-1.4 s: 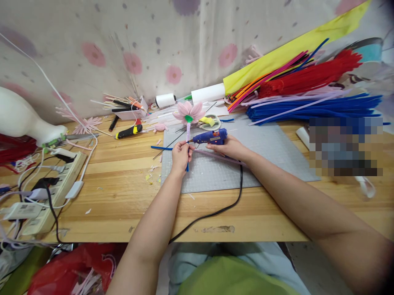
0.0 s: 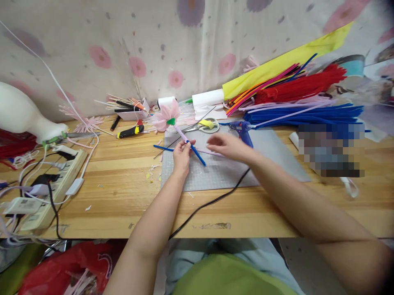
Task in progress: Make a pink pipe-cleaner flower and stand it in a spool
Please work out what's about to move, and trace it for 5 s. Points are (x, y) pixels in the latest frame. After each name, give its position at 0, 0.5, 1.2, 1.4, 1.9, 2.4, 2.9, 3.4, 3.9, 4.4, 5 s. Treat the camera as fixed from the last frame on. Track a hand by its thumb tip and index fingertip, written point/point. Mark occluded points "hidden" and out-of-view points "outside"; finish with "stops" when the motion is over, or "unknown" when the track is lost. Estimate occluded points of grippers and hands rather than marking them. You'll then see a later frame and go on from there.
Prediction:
pink pipe-cleaner flower: (172, 123) (167, 127) (164, 133) (164, 134) (170, 128) (163, 136) (164, 130) (176, 118) (184, 120) stops
long lilac pipe cleaner: (212, 153) (212, 153) (212, 153) (212, 153) (212, 153) (212, 153) (212, 153) (201, 149) (246, 154) (226, 155) (226, 155)
left hand: (191, 142)/(189, 142) (190, 141)/(189, 143) (188, 142)/(188, 146) (187, 144)/(187, 149) (183, 139)/(186, 143) (188, 141)/(187, 146) (194, 145)/(192, 145) (183, 146)/(185, 141) (192, 148)/(191, 144) (191, 142)/(188, 149) (192, 143)/(194, 144)
right hand: (209, 147)/(210, 147) (193, 146)/(190, 146) (193, 148)/(190, 149) (191, 152)/(189, 153) (198, 146)/(194, 146) (192, 150)/(189, 149) (192, 153)/(193, 146) (207, 149)/(209, 148) (208, 148)/(209, 150) (224, 152)/(229, 152) (232, 133)/(235, 133)

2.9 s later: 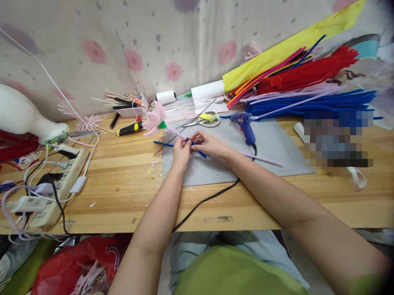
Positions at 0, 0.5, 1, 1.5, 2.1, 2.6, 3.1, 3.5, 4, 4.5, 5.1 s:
pink pipe-cleaner flower: (163, 125) (174, 113) (183, 114) (180, 115) (181, 116) (189, 114) (191, 113) (191, 113) (191, 113) (188, 114) (180, 113)
blue hot glue gun: (244, 123) (244, 123) (244, 123) (244, 123) (242, 119) (219, 131) (216, 133) (217, 133) (217, 133) (224, 128) (248, 118)
long lilac pipe cleaner: (247, 155) (201, 144) (248, 146) (225, 148) stops
left hand: (194, 139)/(191, 140) (183, 141)/(184, 136) (192, 143)/(190, 139) (191, 137)/(188, 144) (192, 138)/(194, 138) (192, 138)/(192, 139) (192, 140)/(191, 141) (192, 141)/(191, 142) (193, 140)/(192, 141) (191, 140)/(191, 141) (185, 140)/(185, 141)
right hand: (192, 147)/(193, 141) (208, 144)/(209, 142) (208, 142)/(210, 144) (225, 145)/(230, 146) (233, 126)/(237, 126) (211, 139)/(215, 142) (210, 142)/(211, 142) (210, 142)/(210, 141) (210, 142)/(210, 142) (216, 134)/(218, 138) (239, 126)/(248, 122)

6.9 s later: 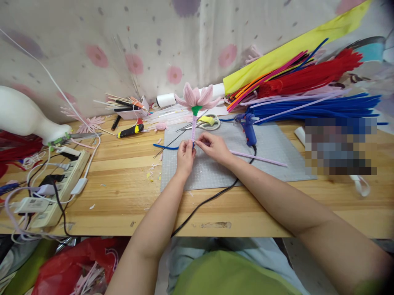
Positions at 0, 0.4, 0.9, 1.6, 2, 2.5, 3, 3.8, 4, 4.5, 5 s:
pink pipe-cleaner flower: (196, 111) (194, 109) (188, 108) (190, 107) (185, 108) (178, 110) (176, 111) (179, 113) (180, 115) stops
long lilac pipe cleaner: (241, 154) (241, 154) (258, 160) (190, 156) (152, 153) (115, 80) (226, 125) (138, 58) (142, 80) (209, 104) (204, 112)
left hand: (192, 139)/(190, 149) (191, 140)/(191, 148) (187, 143)/(189, 151) (186, 143)/(186, 155) (183, 138)/(182, 145) (180, 139)/(183, 145) (182, 138)/(184, 144) (185, 140)/(185, 143) (187, 141)/(186, 143) (188, 140)/(186, 144) (185, 143)/(185, 146)
right hand: (195, 142)/(198, 145) (194, 143)/(196, 145) (194, 145)/(195, 145) (179, 147)/(178, 146) (173, 143)/(174, 141) (163, 130)/(162, 130) (200, 136)/(206, 142) (188, 140)/(183, 140) (191, 142)/(189, 141) (187, 140)/(187, 141) (184, 141)/(184, 141)

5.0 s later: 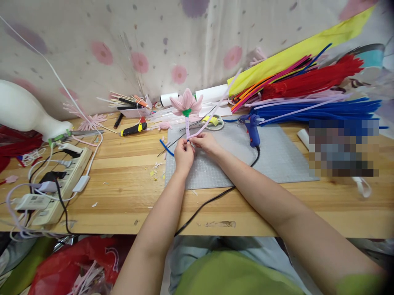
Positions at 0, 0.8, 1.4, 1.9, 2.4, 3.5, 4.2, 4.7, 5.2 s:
pink pipe-cleaner flower: (187, 114) (185, 115) (182, 116) (185, 112) (188, 111) (171, 109) (176, 101) (175, 107) (173, 112)
long lilac pipe cleaner: (215, 110) (215, 111) (229, 125) (229, 130) (230, 132) (227, 131) (191, 131) (162, 148) (205, 133)
left hand: (190, 142)/(190, 145) (190, 142)/(190, 143) (186, 141)/(186, 143) (188, 139)/(188, 142) (189, 139)/(189, 142) (176, 138)/(180, 146) (182, 133)/(185, 145) unknown
right hand: (189, 140)/(189, 140) (193, 134)/(193, 136) (192, 143)/(193, 146) (194, 136)/(193, 138) (193, 141)/(192, 144) (191, 140)/(190, 141) (190, 143)/(185, 141) (170, 145)/(168, 146) (194, 141)/(190, 142)

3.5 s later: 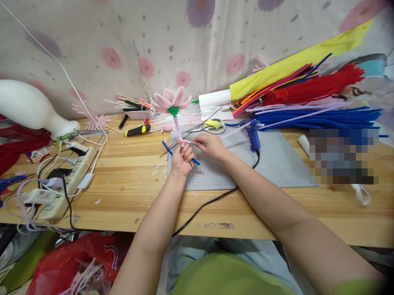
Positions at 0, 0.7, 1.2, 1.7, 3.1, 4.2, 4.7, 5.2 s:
pink pipe-cleaner flower: (174, 112) (179, 105) (178, 111) (177, 115) hidden (186, 108) (188, 109) (189, 110)
long lilac pipe cleaner: (228, 135) (193, 133) (165, 149) (206, 136) (140, 162) hidden (168, 145) (145, 148)
right hand: (192, 143)/(192, 144) (192, 145)/(187, 143) (173, 147)/(170, 147) (195, 143)/(192, 145) (178, 144)/(177, 146) unknown

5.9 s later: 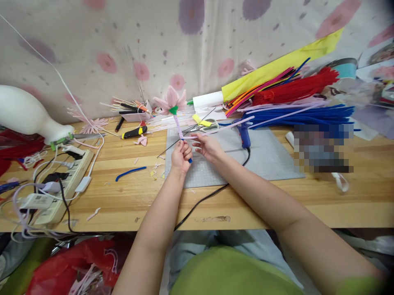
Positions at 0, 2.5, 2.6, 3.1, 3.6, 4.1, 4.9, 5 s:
pink pipe-cleaner flower: (174, 111) (172, 109) (175, 109) (196, 108) (172, 112) (167, 112) (174, 110) (174, 110)
long lilac pipe cleaner: (220, 130) hidden hidden (172, 124) (198, 145) (220, 131) (215, 131) (215, 131)
right hand: (197, 135)/(191, 135) (172, 150)/(172, 145) (173, 147)/(174, 147) (175, 142)/(177, 140) (187, 146)/(182, 146) (200, 134)/(197, 136) (183, 136)/(185, 135) (183, 136)/(185, 135)

